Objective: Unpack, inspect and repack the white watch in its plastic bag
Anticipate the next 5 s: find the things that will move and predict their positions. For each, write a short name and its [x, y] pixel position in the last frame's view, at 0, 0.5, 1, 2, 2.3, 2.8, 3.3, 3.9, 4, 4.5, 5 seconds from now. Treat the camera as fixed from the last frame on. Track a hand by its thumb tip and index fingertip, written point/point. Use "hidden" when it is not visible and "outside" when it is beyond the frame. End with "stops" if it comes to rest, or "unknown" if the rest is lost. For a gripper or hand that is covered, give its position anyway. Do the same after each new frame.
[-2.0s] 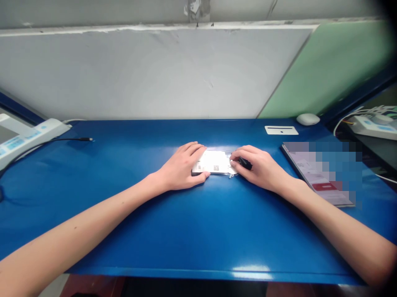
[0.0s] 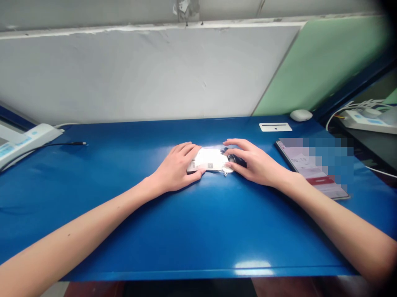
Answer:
white wristwatch: hidden hidden [232, 158] [234, 153] [249, 131] [235, 140] [233, 140] [211, 123] [209, 128] [209, 131] [213, 131]
clear plastic bag with white label: [209, 159] [209, 160] [208, 158] [206, 153] [206, 153] [186, 145] stops
left hand: [205, 170]/[204, 151] [205, 173]/[205, 152] [204, 169]/[202, 150] [200, 163]/[197, 147] [198, 164]/[194, 144] [200, 159]/[202, 133] [216, 148]/[219, 153] [224, 137]/[233, 155] [224, 138]/[234, 155] [215, 137]/[228, 146] [222, 141]/[233, 153]
right hand: [229, 163]/[224, 157] [225, 165]/[222, 158] [233, 164]/[235, 157] [233, 157]/[229, 153] [253, 136]/[247, 132] [241, 147]/[233, 136] [242, 145]/[238, 135] [215, 95]/[200, 108] [211, 106]/[194, 112] [208, 113]/[197, 116] [208, 111]/[195, 114]

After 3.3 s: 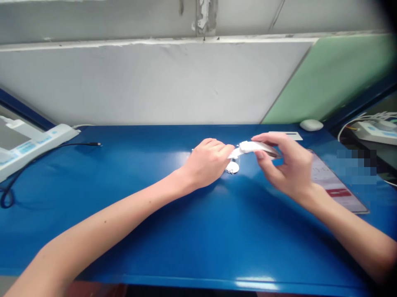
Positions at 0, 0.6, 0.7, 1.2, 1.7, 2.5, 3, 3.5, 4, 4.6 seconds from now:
white wristwatch: [247, 147] [226, 129] [224, 134] [222, 137] [227, 137] [226, 139] [225, 139] [225, 140] stops
left hand: [229, 154]/[230, 158] [240, 143]/[248, 161] [238, 145]/[249, 162] [228, 143]/[241, 152] [235, 147]/[247, 159] [233, 151]/[245, 164] [230, 149]/[244, 164] [230, 147]/[243, 162] stops
right hand: [257, 151]/[252, 142] [231, 103]/[215, 115] [227, 114]/[208, 118] [222, 119]/[211, 122] [222, 117]/[209, 120] [222, 118]/[210, 123] [226, 113]/[211, 122] stops

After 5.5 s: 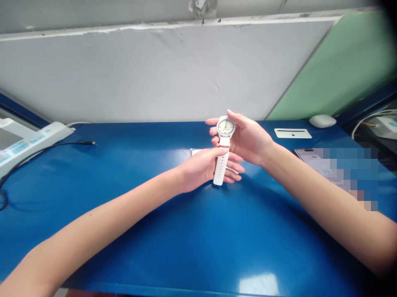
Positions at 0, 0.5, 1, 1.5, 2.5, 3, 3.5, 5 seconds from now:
white wristwatch: [224, 143] [224, 144] [223, 145] [224, 146] [224, 146] [228, 133] [229, 134] [234, 140]
left hand: [232, 151]/[243, 163] [231, 151]/[241, 164] [233, 154]/[241, 163] [233, 154]/[243, 163] [231, 155]/[240, 162] [227, 148]/[238, 155] [241, 145]/[253, 155] [244, 159]/[256, 166]
right hand: [226, 110]/[210, 121] [225, 112]/[211, 123] [224, 114]/[210, 124] [224, 114]/[212, 122] [226, 112]/[212, 121] [227, 105]/[210, 116] [235, 93]/[221, 106] [229, 108]/[211, 116]

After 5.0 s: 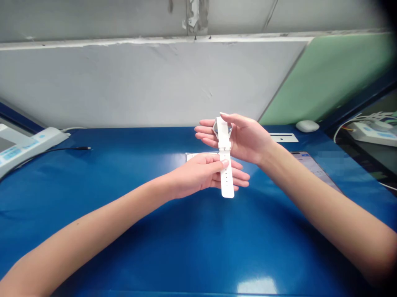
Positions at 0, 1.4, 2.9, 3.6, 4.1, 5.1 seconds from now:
white wristwatch: [224, 144] [218, 136] [219, 142] [218, 145] [218, 146] [227, 166]
clear plastic bag with white label: [195, 157] [195, 157] [195, 157] [195, 157] [195, 157] [213, 169]
left hand: [233, 162]/[244, 169] [223, 148]/[230, 149] [227, 155]/[236, 166] [231, 161]/[231, 169] [219, 157]/[215, 166] [224, 175]/[227, 159]
right hand: [219, 115]/[203, 122] [216, 114]/[226, 129] [215, 117]/[203, 122] [215, 118]/[204, 123] [219, 119]/[213, 120] [239, 176]/[233, 166]

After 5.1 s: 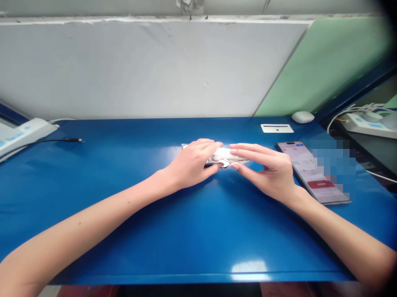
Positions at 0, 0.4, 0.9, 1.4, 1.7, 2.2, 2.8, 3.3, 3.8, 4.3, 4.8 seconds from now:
white wristwatch: [223, 155] [224, 156] [227, 152] [231, 151] [232, 151] [232, 153] [231, 154] [231, 155] [232, 157] [231, 159] [226, 160]
left hand: [220, 164]/[224, 149] [215, 167]/[215, 146] [217, 168]/[216, 147] [216, 166]/[215, 146] [216, 166]/[215, 146] [216, 167]/[215, 147] [217, 170]/[219, 149] [218, 170]/[219, 151] stops
right hand: [235, 165]/[229, 154] [232, 167]/[225, 157] [236, 161]/[232, 152] [240, 156]/[237, 149] [241, 156]/[237, 150] [241, 159]/[238, 153] [243, 159]/[236, 152] [243, 162]/[236, 153] [242, 163]/[237, 157] [242, 167]/[236, 159] [238, 163]/[234, 160]

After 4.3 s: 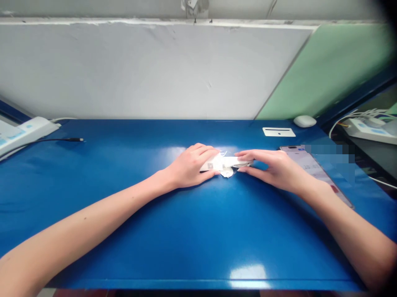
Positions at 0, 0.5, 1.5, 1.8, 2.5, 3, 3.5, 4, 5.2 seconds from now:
left hand: [218, 172]/[222, 156] [218, 174]/[221, 155] [218, 171]/[220, 155] [219, 174]/[218, 153] [220, 174]/[219, 152] [219, 174]/[219, 152] [219, 174]/[219, 152] [219, 174]/[220, 153] [219, 173]/[214, 150]
right hand: [243, 170]/[237, 162] [240, 166]/[235, 163] [223, 187]/[220, 166] [234, 168]/[229, 157] [232, 171]/[226, 161] [231, 173]/[226, 158] stops

